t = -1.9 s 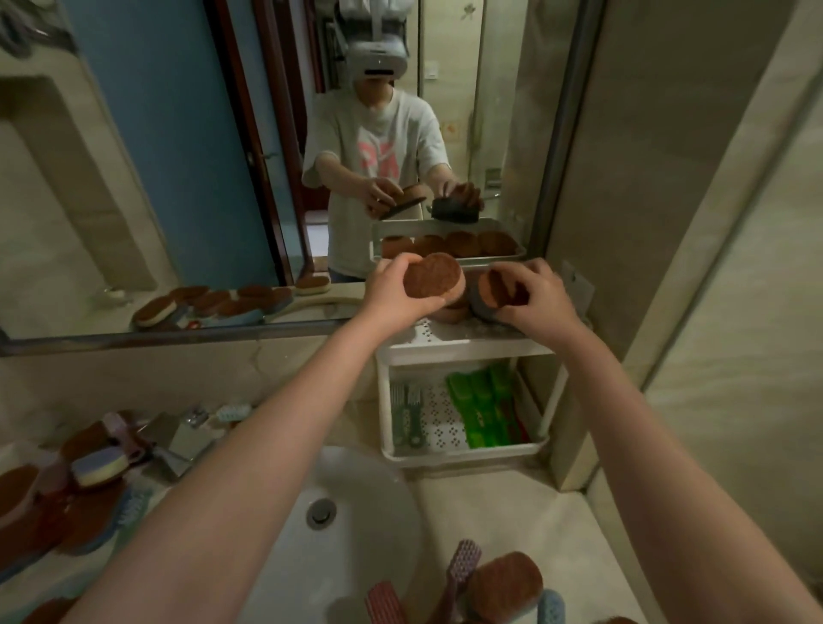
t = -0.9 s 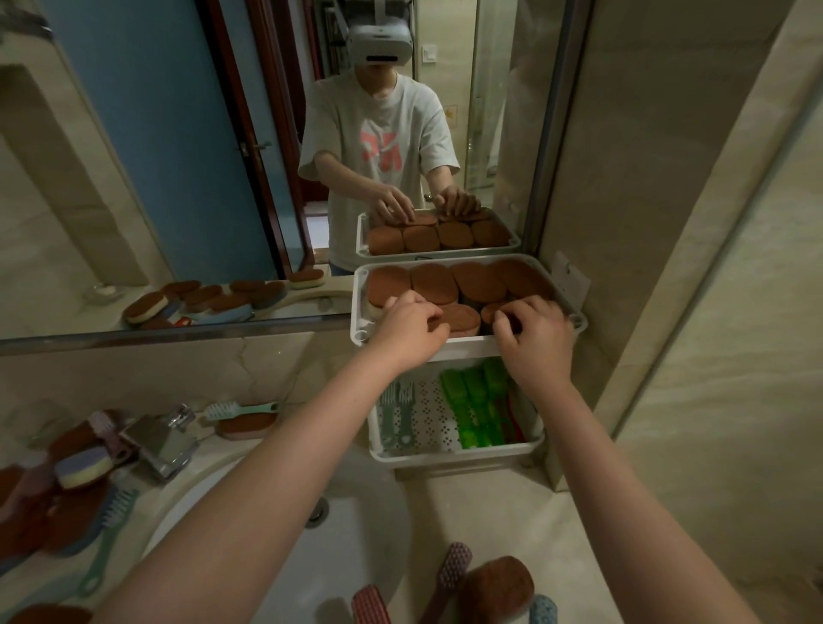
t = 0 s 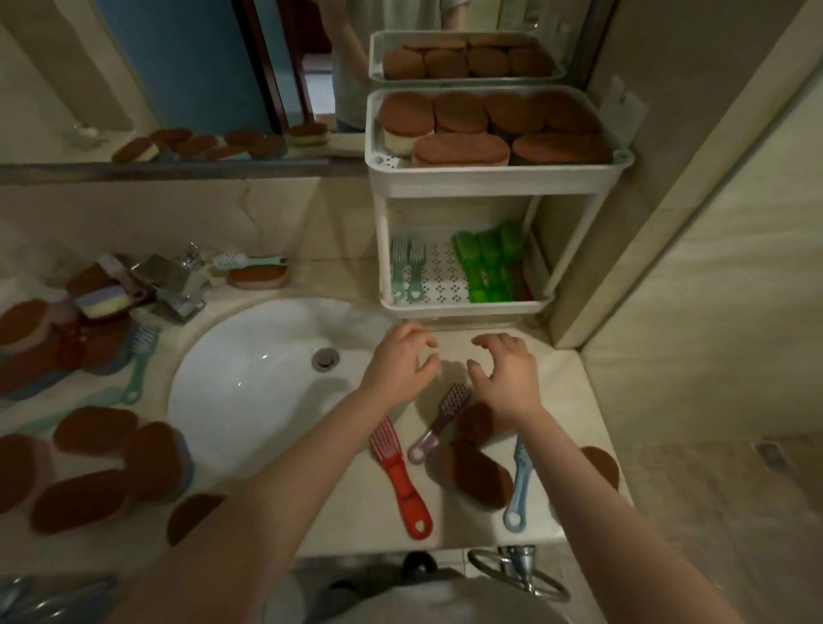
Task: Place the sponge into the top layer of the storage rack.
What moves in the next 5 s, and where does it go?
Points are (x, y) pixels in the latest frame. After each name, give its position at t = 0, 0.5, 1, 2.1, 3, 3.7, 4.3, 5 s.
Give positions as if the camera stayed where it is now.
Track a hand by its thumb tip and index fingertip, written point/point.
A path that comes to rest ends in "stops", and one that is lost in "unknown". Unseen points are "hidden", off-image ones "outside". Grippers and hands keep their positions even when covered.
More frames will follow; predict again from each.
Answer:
brown-topped blue oval sponge: (475, 473) (475, 473) (481, 478) (401, 220) (463, 69) (498, 75) (519, 100) (521, 98)
brown-topped blue oval sponge: (480, 422) (478, 423) (490, 373) (480, 214) (578, 69) (569, 81) (573, 80) (574, 93)
left hand: (437, 355)/(431, 351) (457, 473)/(456, 424) (468, 498)/(477, 432) (415, 224)/(380, 208) (461, 63)/(440, 68) (496, 62)/(472, 71) (522, 73)/(490, 92) (427, 124)/(423, 147)
right hand: (472, 363)/(474, 347) (485, 444)/(470, 397) (481, 392)/(500, 364) (465, 209)/(509, 196) (557, 92)/(600, 47) (571, 92)/(588, 70) (573, 99)/(572, 99) (515, 134)/(514, 132)

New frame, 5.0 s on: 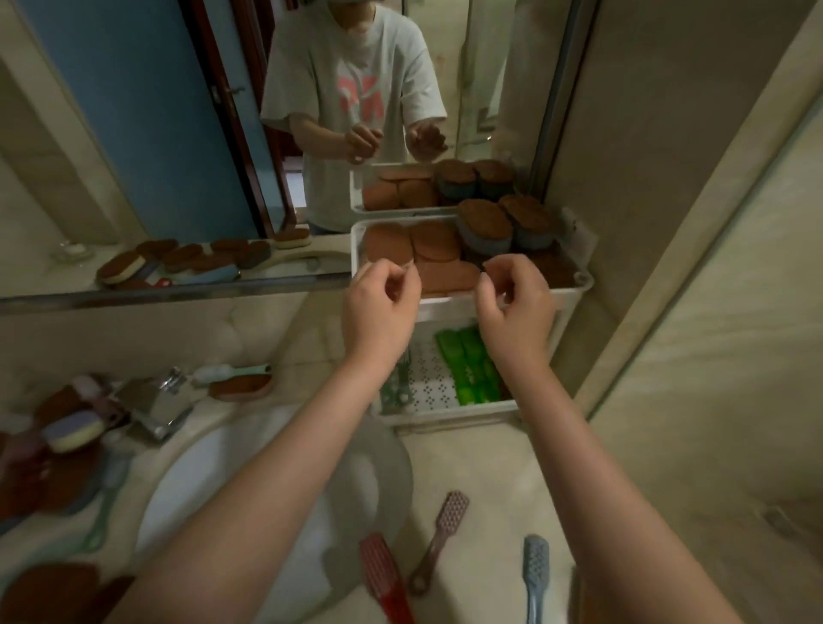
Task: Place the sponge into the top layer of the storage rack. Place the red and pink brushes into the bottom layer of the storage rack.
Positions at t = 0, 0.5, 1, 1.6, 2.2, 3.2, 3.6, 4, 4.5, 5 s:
red scrub brush: (387, 588) (387, 588) (399, 616) (383, 602) (366, 516) (351, 454) (384, 480) (445, 414) (469, 375) (478, 361)
small pink brush: (438, 540) (438, 540) (438, 536) (428, 527) (424, 472) (420, 359) (423, 369) stops
left hand: (409, 269)/(407, 287) (352, 452)/(349, 453) (402, 586)/(366, 527) (383, 574)/(356, 502) (367, 496)/(338, 451) (352, 435)/(327, 386) (389, 460)/(375, 402) (452, 398)/(433, 342) (456, 385)/(435, 358) (439, 415)/(432, 408)
right hand: (488, 275)/(487, 272) (423, 452)/(429, 437) (418, 546)/(445, 552) (434, 542)/(451, 548) (423, 471)/(428, 495) (425, 366)/(427, 374) (436, 371)/(438, 367) (470, 434)/(469, 459) (486, 415)/(488, 428) (498, 390)/(499, 396)

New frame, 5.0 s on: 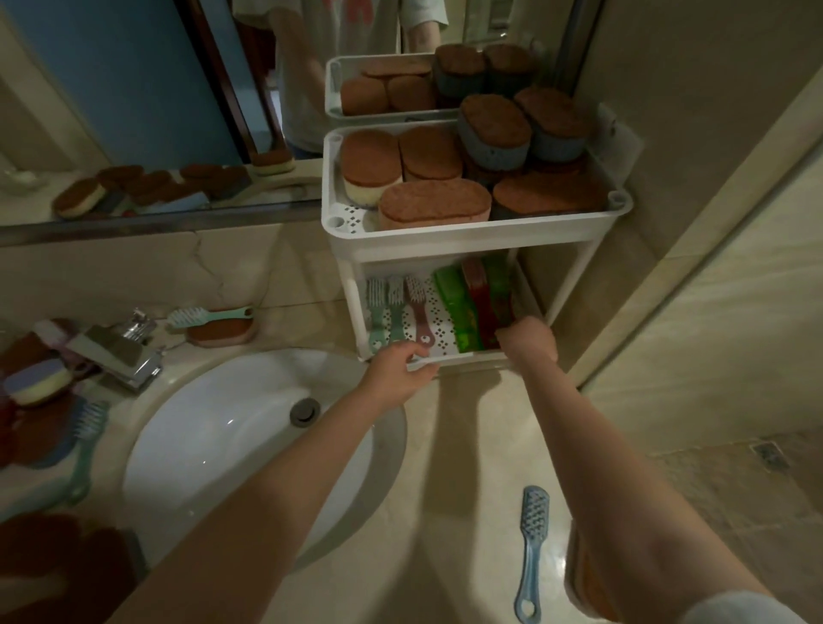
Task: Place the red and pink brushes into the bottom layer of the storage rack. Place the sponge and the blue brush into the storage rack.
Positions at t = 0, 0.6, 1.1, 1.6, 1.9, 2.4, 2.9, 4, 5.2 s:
light blue brush: (531, 552) (531, 552) (531, 552) (531, 552) (527, 534) (499, 532) (440, 419) (316, 122) (393, 335)
brown-topped pink oval sponge: (588, 579) (588, 579) (588, 579) (595, 557) (595, 534) (564, 501) (508, 418) (419, 92) (435, 137)
left hand: (435, 365)/(427, 356) (444, 377)/(440, 366) (507, 472)/(491, 454) (543, 559)/(506, 521) (524, 553)/(500, 515) (491, 547)/(483, 538) (443, 425)/(442, 437) (333, 139)/(329, 157) (395, 354)/(389, 365)
right hand: (502, 335)/(503, 342) (520, 341)/(525, 339) (577, 481)/(612, 468) (578, 514)/(618, 501) (570, 497)/(606, 471) (542, 468)/(589, 439) (497, 390)/(528, 373) (387, 63)/(430, 46) (421, 348)/(415, 356)

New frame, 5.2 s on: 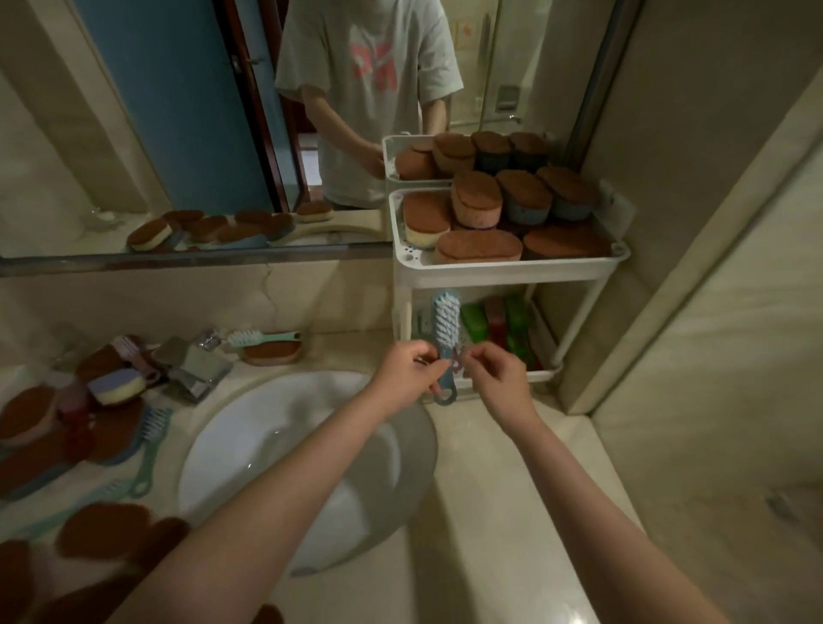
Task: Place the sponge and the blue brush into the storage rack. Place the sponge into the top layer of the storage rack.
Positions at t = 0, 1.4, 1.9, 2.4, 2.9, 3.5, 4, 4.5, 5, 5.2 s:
light blue brush: (446, 345) (461, 331) (462, 339) stops
brown-topped pink oval sponge: (79, 621) (79, 621) (79, 621) (79, 621) (110, 606) (101, 617) (112, 484) (283, 283) (406, 179) (425, 176)
brown-topped yellow oval sponge: outside outside outside outside outside (195, 580) (140, 479) (306, 273) (474, 162) (504, 152)
left hand: (445, 363)/(443, 368) (420, 347)/(410, 356) (365, 377)/(363, 380) (151, 527)/(151, 526) outside/(91, 576) outside/(79, 596) (69, 481)/(81, 473) (259, 269)/(272, 270) (410, 168)/(381, 170) (441, 162)/(402, 163)
right hand: (464, 359)/(461, 364) (477, 341)/(475, 347) (406, 380)/(404, 386) (217, 556)/(228, 535) outside/(229, 585) (179, 611)/(213, 539) (127, 476)/(165, 446) (303, 249)/(316, 259) (472, 138)/(488, 137) (505, 136)/(522, 128)

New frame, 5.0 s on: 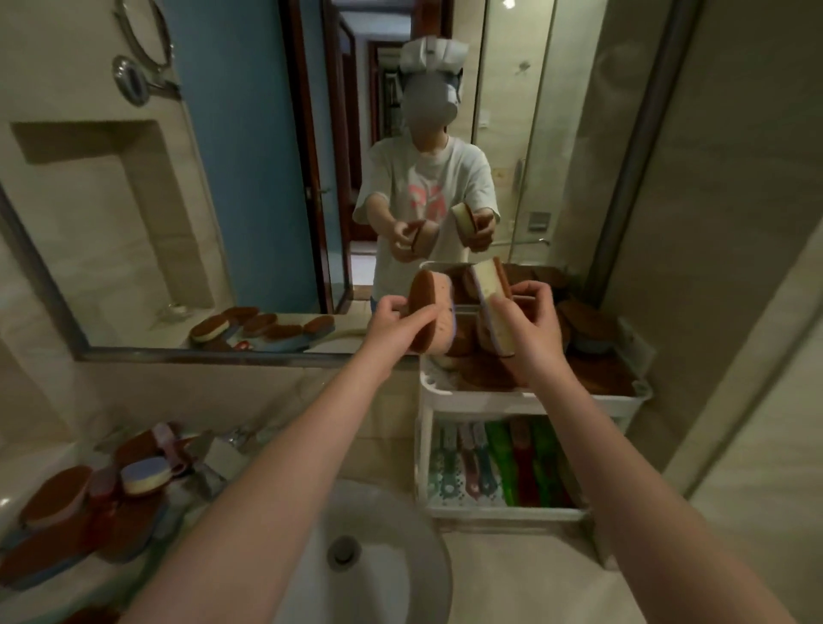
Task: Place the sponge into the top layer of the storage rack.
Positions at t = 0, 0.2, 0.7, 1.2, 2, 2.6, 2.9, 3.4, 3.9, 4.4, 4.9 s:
brown-topped pink oval sponge: (433, 313) (451, 308) (458, 324) stops
brown-topped yellow oval sponge: (492, 306) (522, 297) (531, 299) (560, 324) (588, 366) (597, 366) stops
brown-topped pink oval sponge: outside outside outside outside outside outside outside outside outside outside (183, 524)
brown-topped blue oval sponge: outside outside outside outside outside outside outside outside outside (206, 599) (240, 509)
left hand: (437, 306)/(413, 303) (465, 299)/(432, 295) (472, 306)/(449, 309) (507, 363)/(496, 351) (508, 369)/(505, 362) (445, 365)/(445, 356) (295, 428)/(297, 420) (36, 603)/(45, 592) outside/(79, 609) outside/(124, 594) (177, 502)/(184, 497)
right hand: (490, 289)/(505, 287) (520, 286)/(536, 278) (528, 293)/(540, 284) (560, 336)/(562, 307) (592, 370)/(577, 350) (500, 383)/(503, 363) (349, 440)/(353, 408) (127, 609)/(159, 565) outside (165, 614)/(222, 546) (224, 519)/(242, 484)

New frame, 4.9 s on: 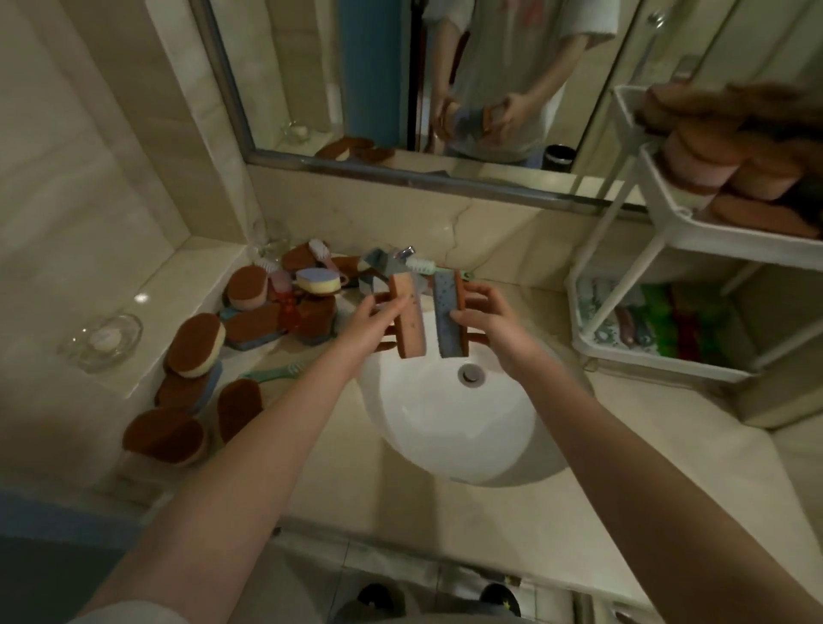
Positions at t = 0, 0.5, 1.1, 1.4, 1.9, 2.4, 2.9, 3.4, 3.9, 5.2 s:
brown-topped pink oval sponge: (408, 315) (614, 189) (724, 130) (734, 145) outside outside outside outside outside hidden
brown-topped blue oval sponge: (450, 313) (630, 195) (790, 177) (751, 204) (768, 208) (768, 208) (768, 208) (768, 208) (768, 208) hidden
left hand: (409, 294)/(401, 295) (602, 178)/(594, 171) (702, 132)/(690, 108) (712, 147)/(688, 121) (779, 147)/(766, 109) outside outside outside (631, 161)/(635, 159) (184, 445)/(161, 402)
right hand: (451, 315)/(458, 291) (650, 183)/(659, 161) (807, 185)/(813, 138) (771, 210)/(760, 171) outside outside outside outside (681, 187)/(685, 174) (218, 435)/(248, 388)

